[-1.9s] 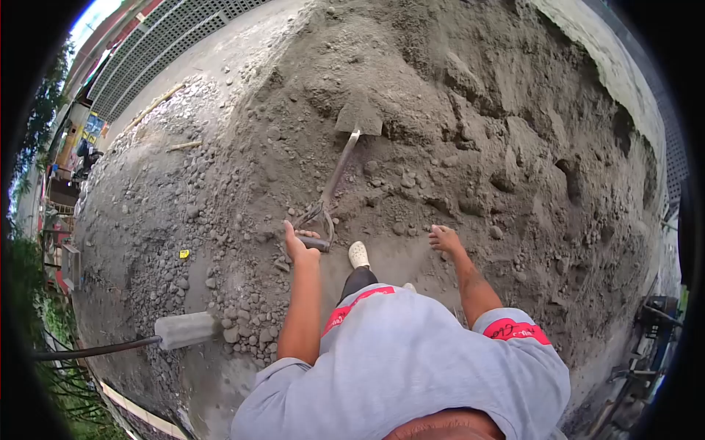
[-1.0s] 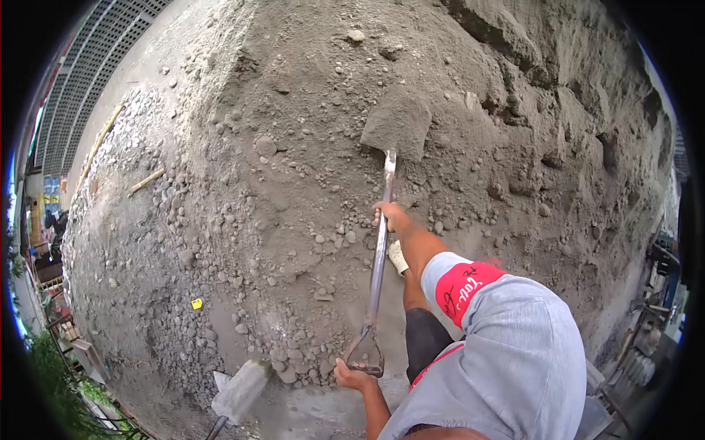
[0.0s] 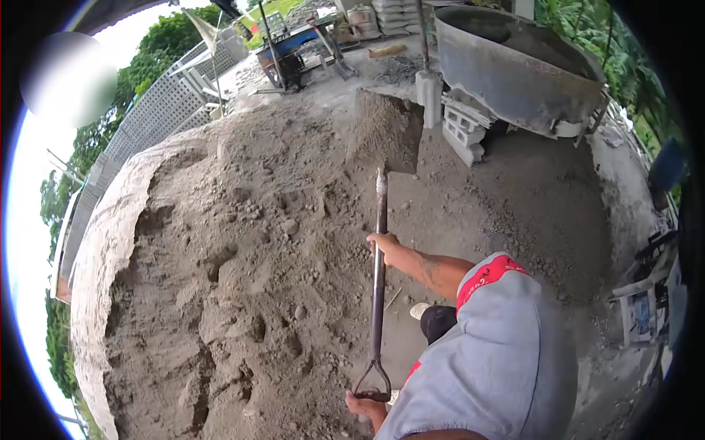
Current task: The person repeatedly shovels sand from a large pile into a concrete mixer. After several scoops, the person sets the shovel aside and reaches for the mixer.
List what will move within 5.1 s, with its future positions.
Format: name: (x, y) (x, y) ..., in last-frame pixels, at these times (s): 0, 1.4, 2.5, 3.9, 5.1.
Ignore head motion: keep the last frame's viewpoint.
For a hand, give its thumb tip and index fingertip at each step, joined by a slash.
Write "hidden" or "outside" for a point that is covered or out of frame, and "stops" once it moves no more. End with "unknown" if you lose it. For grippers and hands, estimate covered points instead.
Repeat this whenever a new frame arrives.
metal shovel with D-handle: (380, 247) outside outside outside outside
left hand: (351, 394)/(357, 395) outside outside outside outside
right hand: (370, 239)/(375, 241) outside outside (334, 437)/(334, 430) outside

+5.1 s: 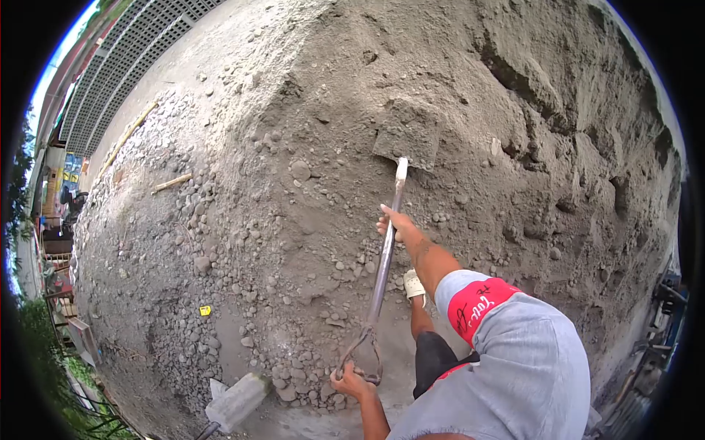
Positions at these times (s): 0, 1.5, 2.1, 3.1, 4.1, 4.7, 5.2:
metal shovel with D-handle: (389, 240) hidden (545, 410) (537, 290) (462, 275) (430, 259) (489, 320)

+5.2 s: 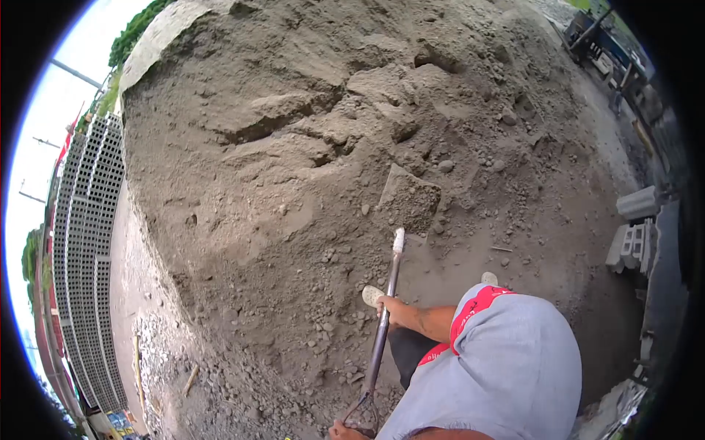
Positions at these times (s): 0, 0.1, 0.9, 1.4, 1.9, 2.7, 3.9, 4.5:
metal shovel with D-handle: (389, 297) (434, 285) (657, 286) (493, 349) (317, 376) (289, 353) (286, 360) (323, 350)
left hand: (335, 420)/(343, 422) (354, 400)/(361, 402) unknown
right hand: (378, 297)/(380, 299) (423, 282)/(424, 283) (644, 258)/(641, 260) (451, 316)/(453, 316) (351, 400)/(352, 383) (317, 378)/(309, 368) (309, 324)/(322, 313) (316, 337)/(319, 337)

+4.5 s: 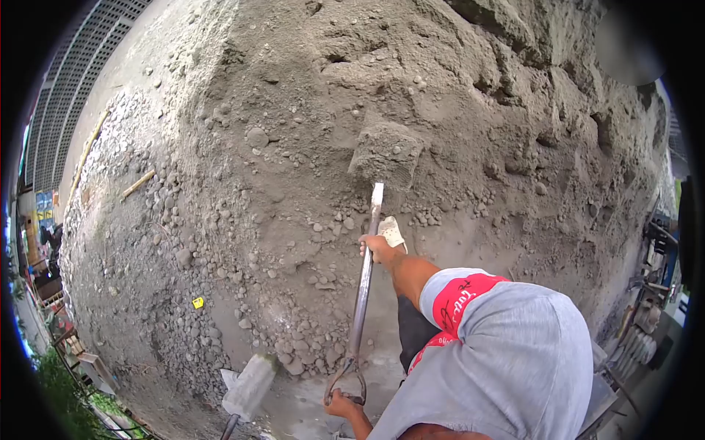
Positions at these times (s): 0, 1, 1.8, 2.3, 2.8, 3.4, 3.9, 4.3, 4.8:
metal shovel with D-handle: (368, 262) (617, 420) (520, 368) (482, 310) (445, 246) (413, 219) (417, 224) (432, 284) (445, 338)
right hand: (360, 238)/(363, 240) (619, 409)/(619, 407) (496, 328)/(495, 329) (463, 323)/(462, 328) (432, 253)/(430, 260) (425, 203)/(437, 203) (407, 204)/(409, 205) (425, 271)/(427, 272) (444, 334)/(443, 333)

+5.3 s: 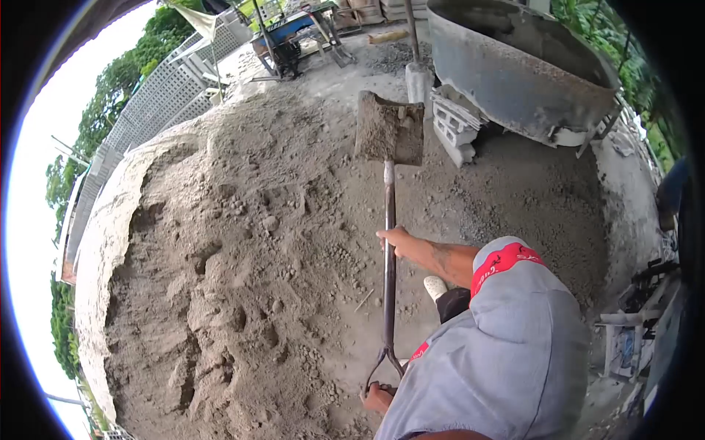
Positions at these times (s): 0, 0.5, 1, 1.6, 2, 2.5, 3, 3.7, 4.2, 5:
metal shovel with D-handle: (390, 236) (474, 38) (507, 31) (521, 35) (502, 75) (360, 176) (346, 433) outside outside outside
left hand: (379, 387)/(374, 388) (493, 139)/(491, 128) (492, 127)/(494, 128) (505, 122)/(509, 120) (488, 174)/(487, 168) (358, 330)/(361, 332) outside outside outside outside
right hand: (377, 234)/(382, 236) (447, 6)/(452, 16) outside/(503, 5) (510, 11)/(514, 18) (487, 77)/(490, 84) (345, 166)/(353, 171) (322, 420)/(325, 416) outside outside outside

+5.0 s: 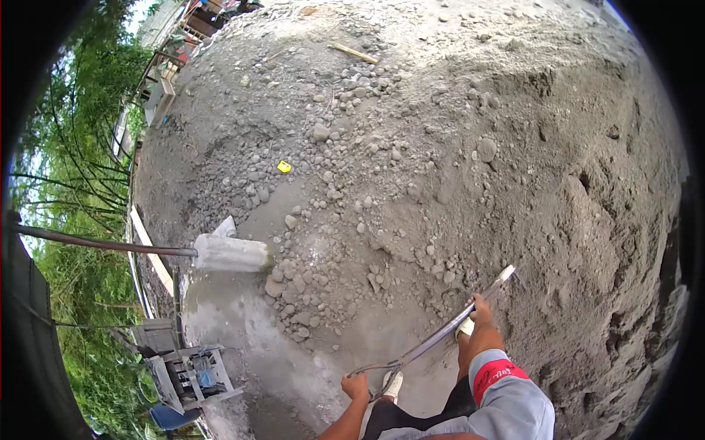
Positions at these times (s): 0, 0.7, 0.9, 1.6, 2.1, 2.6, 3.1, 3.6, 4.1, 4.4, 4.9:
metal shovel with D-handle: (441, 333) (383, 393) (367, 409) outside outside outside (443, 421) (493, 390) outside outside outside
left hand: (361, 374)/(355, 374) (270, 412)/(266, 407) (239, 410)/(234, 404) outside unknown
right hand: (474, 292)/(473, 295) (411, 365)/(410, 368) (391, 390)/(391, 391) outside outside outside (384, 434)/(400, 422) (459, 422)/(469, 403) outside outside outside

